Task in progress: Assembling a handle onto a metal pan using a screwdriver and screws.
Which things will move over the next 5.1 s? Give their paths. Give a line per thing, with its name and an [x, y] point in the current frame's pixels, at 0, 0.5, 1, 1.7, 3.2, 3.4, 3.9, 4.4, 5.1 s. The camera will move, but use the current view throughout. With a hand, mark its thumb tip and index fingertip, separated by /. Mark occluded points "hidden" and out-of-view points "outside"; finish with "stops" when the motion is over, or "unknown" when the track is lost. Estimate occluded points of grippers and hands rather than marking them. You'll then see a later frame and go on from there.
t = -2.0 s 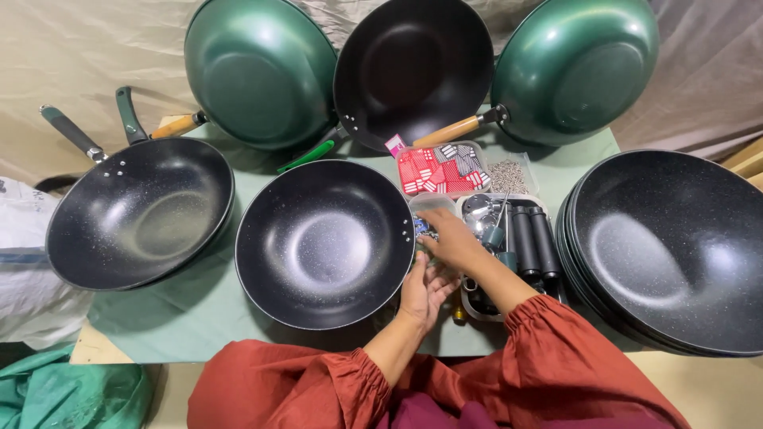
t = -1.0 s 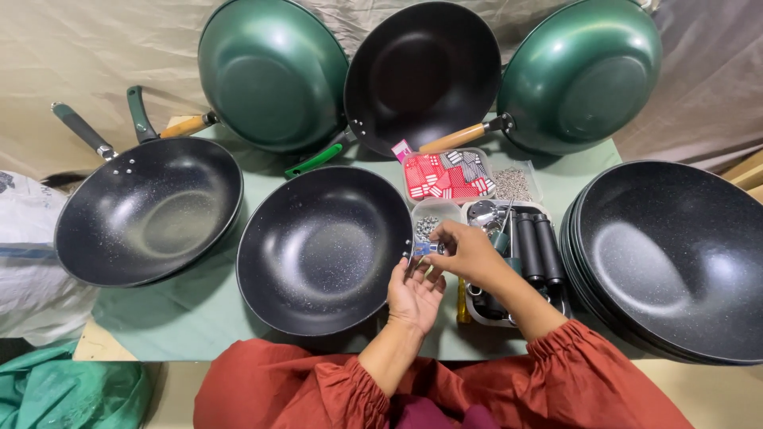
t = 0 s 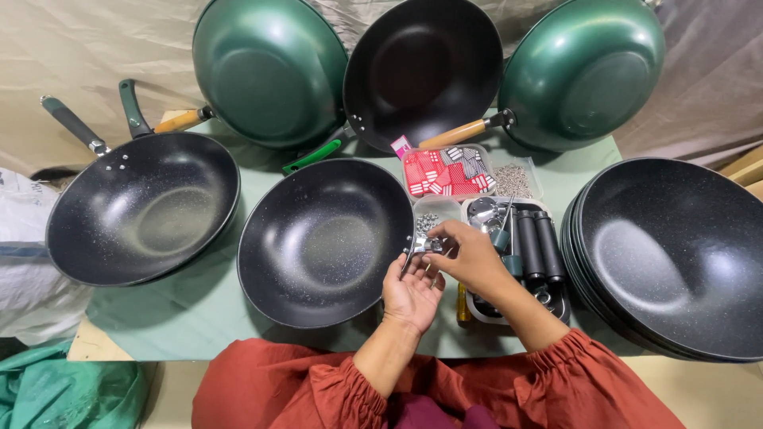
black cylindrical pan handle: hidden hidden hidden hidden hidden hidden [495, 208] [466, 218] [477, 234]
left hand: [404, 256]/[422, 254] [407, 250]/[427, 248] [401, 251]/[420, 251] [485, 221]/[504, 230] [530, 219]/[521, 225] [529, 221]/[523, 225] [499, 195]/[497, 197] [464, 219]/[467, 205] [452, 254]/[453, 256]
right hand: [431, 257]/[428, 233] [449, 244]/[448, 225] [541, 203]/[541, 195] [522, 230]/[526, 228] [519, 226]/[531, 220] [518, 225]/[531, 217] [503, 230]/[506, 194] [456, 222]/[456, 197] [480, 248]/[474, 222]

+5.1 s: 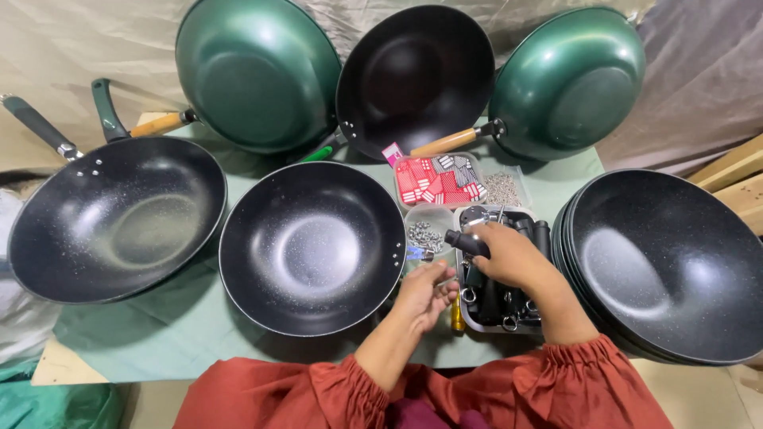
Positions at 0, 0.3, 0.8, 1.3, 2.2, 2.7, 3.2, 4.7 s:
black cylindrical pan handle: [470, 244] [466, 254] [457, 258] [453, 258] [444, 257] [444, 258] [470, 246] [457, 255]
left hand: [444, 264]/[444, 266] [441, 258]/[433, 260] [409, 251]/[418, 260] [413, 251]/[422, 260] [414, 255]/[421, 263] [414, 257]/[421, 264] [431, 257]/[421, 264] [419, 256]/[422, 262]
right hand: [474, 259]/[467, 232] [475, 267]/[465, 243] [470, 270]/[457, 251] [463, 270]/[450, 251] [454, 270]/[443, 249] [453, 270]/[445, 251] [481, 258]/[472, 237] [464, 268]/[457, 248]

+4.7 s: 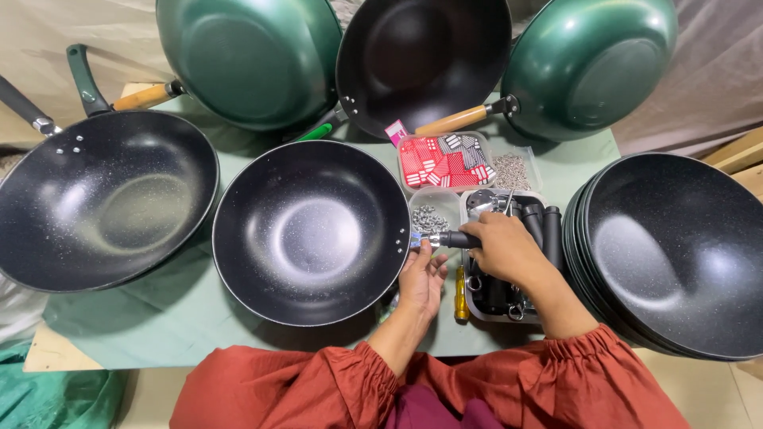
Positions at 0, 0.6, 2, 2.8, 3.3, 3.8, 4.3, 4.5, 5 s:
right hand: [472, 254]/[464, 233] [457, 256]/[451, 235] [452, 255]/[447, 234] [466, 256]/[461, 235] [455, 256]/[452, 236] [469, 256]/[463, 234] [464, 256]/[457, 235] stops

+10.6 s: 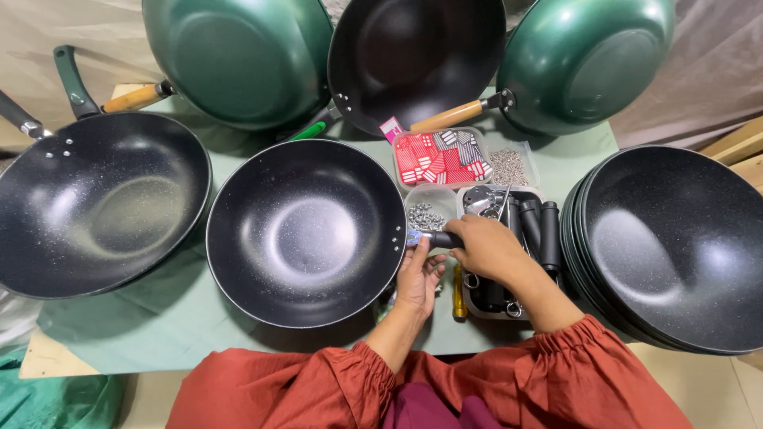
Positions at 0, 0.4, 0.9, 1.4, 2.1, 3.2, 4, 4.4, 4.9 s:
black cylindrical pan handle: [448, 240] [458, 240] [445, 239] [454, 240] [445, 240] [444, 239] [469, 239] stops
left hand: [425, 238]/[424, 246] [434, 240]/[429, 248] [422, 238]/[424, 246] [423, 240]/[424, 247] [424, 238]/[423, 248] [425, 237]/[424, 248] [428, 239]/[426, 244] [439, 243]/[440, 251] [450, 249]/[463, 244]
right hand: [453, 252]/[450, 233] [463, 253]/[458, 234] [450, 251]/[448, 233] [458, 252]/[456, 235] [449, 251]/[448, 234] [450, 252]/[446, 232] [502, 214]/[498, 207] [498, 214]/[493, 210] [481, 217]/[487, 216]

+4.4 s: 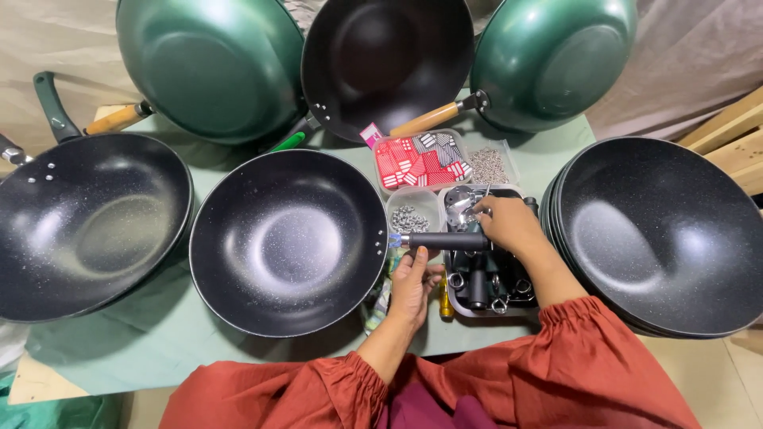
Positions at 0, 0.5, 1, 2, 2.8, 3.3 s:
green end cap with long bolt: hidden [481, 211] [482, 207] [497, 179] [345, 237] [318, 224]
left hand: [423, 248]/[425, 256] [435, 253]/[448, 247] [447, 254]/[457, 245] [448, 292]/[447, 263] [360, 250]/[359, 215] [331, 225]/[325, 212]
right hand: [480, 215]/[476, 211] [464, 219]/[470, 217] [463, 222]/[470, 219] [488, 181]/[494, 183] [347, 251]/[345, 237] [339, 267]/[347, 260]

